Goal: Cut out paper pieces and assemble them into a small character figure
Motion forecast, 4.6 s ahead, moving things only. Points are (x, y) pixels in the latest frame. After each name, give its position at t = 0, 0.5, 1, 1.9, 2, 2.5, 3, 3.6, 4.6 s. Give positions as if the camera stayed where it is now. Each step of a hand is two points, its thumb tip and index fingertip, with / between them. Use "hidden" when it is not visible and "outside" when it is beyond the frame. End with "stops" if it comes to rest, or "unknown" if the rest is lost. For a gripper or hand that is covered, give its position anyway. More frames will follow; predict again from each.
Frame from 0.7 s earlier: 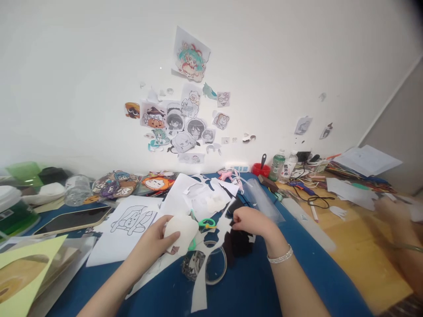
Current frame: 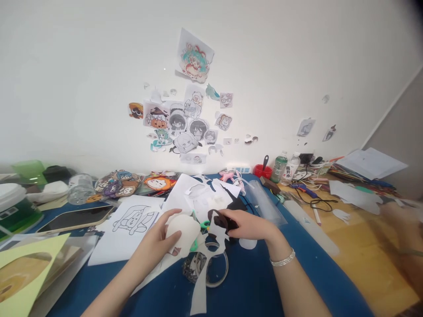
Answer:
white rounded head cutout: (183, 233) (181, 233) (175, 233) (197, 225) (197, 224) (196, 230) (186, 243) (203, 206) (219, 221)
black head cutout: (225, 221) (208, 241) (204, 223) (202, 236) (202, 238) (200, 247) (201, 246) (194, 229) (192, 229)
brown hair cutout with bangs: (215, 217) (197, 238) (157, 283) stops
white spiky paper cutout: (217, 232) (193, 260) (188, 263) stops
left hand: (185, 229)/(181, 217) (186, 225)/(188, 221) (176, 231)/(177, 212) (190, 225)/(199, 217) (191, 225)/(200, 219) (196, 229)/(206, 226) (195, 241)/(199, 238) (186, 228)/(189, 222) (184, 220)/(191, 221)
right hand: (232, 234)/(225, 227) (209, 238)/(191, 232) (210, 219)/(203, 208) (202, 215)/(195, 207) (198, 221)/(192, 209) (194, 230)/(188, 216) (193, 231)/(192, 226) (215, 205)/(215, 205) (217, 207)/(214, 207)

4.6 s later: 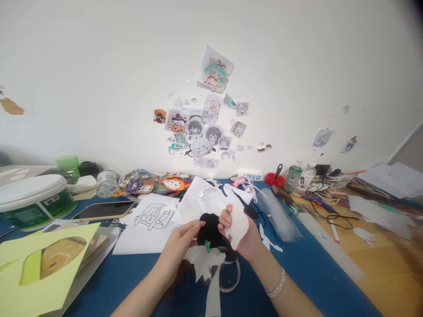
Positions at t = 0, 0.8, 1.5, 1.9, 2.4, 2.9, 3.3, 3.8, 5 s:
white rounded head cutout: (237, 225) (238, 285) (238, 285) (239, 292) (223, 210) (210, 217) (202, 218) (207, 215) (204, 218)
black head cutout: (210, 230) (203, 225) (202, 224) (200, 222) (198, 218) (197, 227) (196, 225) (195, 223) hidden
left hand: (201, 221)/(207, 223) (195, 231)/(198, 220) (193, 231)/(198, 224) (192, 233)/(194, 218) (194, 228)/(193, 214) (193, 217)/(198, 217) (191, 215)/(197, 212) (193, 215)/(192, 206) (193, 215)/(191, 205)
right hand: (233, 211)/(231, 211) (217, 227)/(218, 232) (238, 269)/(238, 266) (235, 280)/(238, 270) (225, 219)/(224, 216) (227, 220)/(220, 215) (220, 224)/(216, 216) (220, 217)/(223, 217) (215, 221)/(219, 224)

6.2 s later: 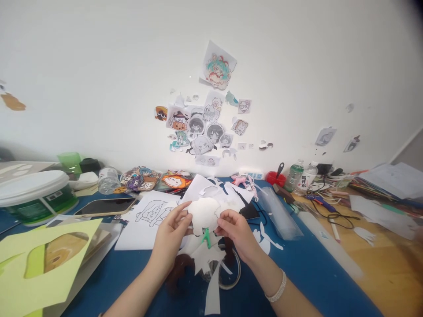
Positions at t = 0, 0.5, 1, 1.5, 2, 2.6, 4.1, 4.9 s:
white rounded head cutout: (204, 215) (213, 206) (213, 204) (220, 215) (214, 216) (200, 235) (209, 225) (205, 227)
black head cutout: hidden (195, 217) (197, 223) (203, 232) (210, 242) (200, 227) (206, 222) hidden
right hand: (217, 218)/(219, 222) (224, 212)/(228, 217) (224, 213)/(220, 215) (229, 219)/(220, 219) (226, 216)/(225, 216) (210, 237)/(203, 235) (215, 223)/(218, 208) (218, 223)/(217, 203)

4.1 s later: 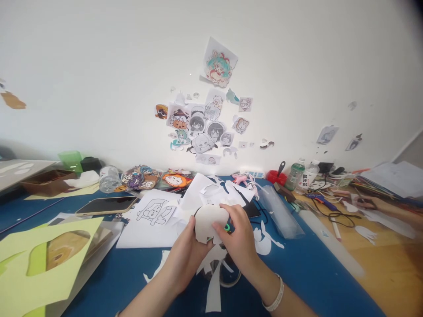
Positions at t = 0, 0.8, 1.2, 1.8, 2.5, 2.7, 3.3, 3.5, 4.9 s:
white rounded head cutout: (210, 223) (206, 225) (206, 227) (205, 229) (211, 223) (218, 222) (213, 220) (213, 218) (218, 214)
left hand: (197, 214)/(206, 206) (192, 213)/(203, 204) (196, 214)/(205, 204) (194, 215)/(206, 213) (199, 214)/(216, 212) (214, 230)/(221, 214) (207, 219)/(214, 221) (205, 216)/(208, 216) (210, 219)/(219, 228)
right hand: (216, 222)/(219, 207) (219, 222)/(218, 201) (219, 221)/(217, 202) (217, 222)/(212, 204) (221, 216)/(218, 215) (223, 214)/(219, 211) (224, 212)/(223, 211) (227, 209)/(224, 207) (232, 203)/(229, 207)

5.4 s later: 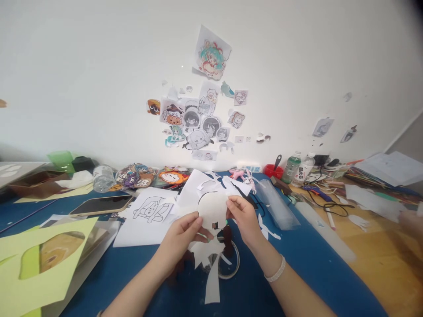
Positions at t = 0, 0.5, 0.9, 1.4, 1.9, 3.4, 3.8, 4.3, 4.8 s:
white rounded head cutout: (213, 210) (195, 208) (198, 209) (205, 214) (207, 215) (212, 212) (208, 217) (199, 234) (199, 240)
brown hair cutout with bangs: (178, 269) (178, 269) (178, 269) (178, 269) (178, 269) (175, 250) (161, 230) (192, 222) (198, 228)
narrow brown hair strand cutout: (227, 239) (227, 239) (228, 230) (219, 218) (219, 218) (223, 217) (219, 222) (211, 239) (209, 241)
left hand: (205, 215)/(211, 223) (190, 207)/(192, 208) (192, 207)/(194, 210) (202, 213)/(201, 218) (204, 215)/(205, 219) (175, 251)/(170, 249) (164, 221)/(163, 218) (184, 212)/(182, 217) (194, 219)/(190, 225)
right hand: (226, 201)/(224, 204) (227, 226)/(231, 227) (228, 219)/(233, 219) (223, 204)/(224, 207) (225, 203)/(222, 206) (226, 203)/(225, 201) (223, 208)/(221, 206) (210, 219)/(208, 218) (211, 218)/(208, 218)

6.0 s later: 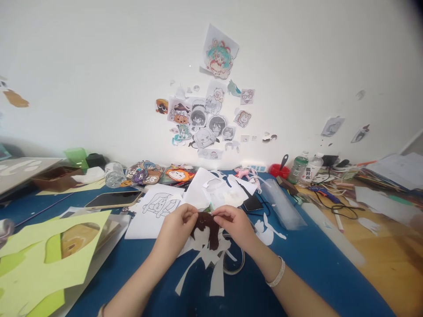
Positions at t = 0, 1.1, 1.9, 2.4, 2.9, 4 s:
white rounded head cutout: (202, 236) (207, 225) (210, 223) (209, 223) (210, 221) (206, 226)
brown hair cutout with bangs: (203, 223) (207, 214) (210, 210) (209, 210) (210, 209) (206, 214)
narrow brown hair strand cutout: (213, 237) (218, 228) (220, 225) (219, 225) (220, 225) (216, 230)
left hand: (198, 213)/(198, 216) (199, 214)/(202, 205) (205, 218)/(206, 205) (203, 218)/(207, 206) (204, 212)/(206, 205) (205, 213)/(202, 213)
right hand: (215, 218)/(211, 215) (221, 212)/(217, 207) (223, 209)/(219, 203) (222, 209)/(218, 204) (223, 208)/(220, 202) (219, 213)/(215, 208)

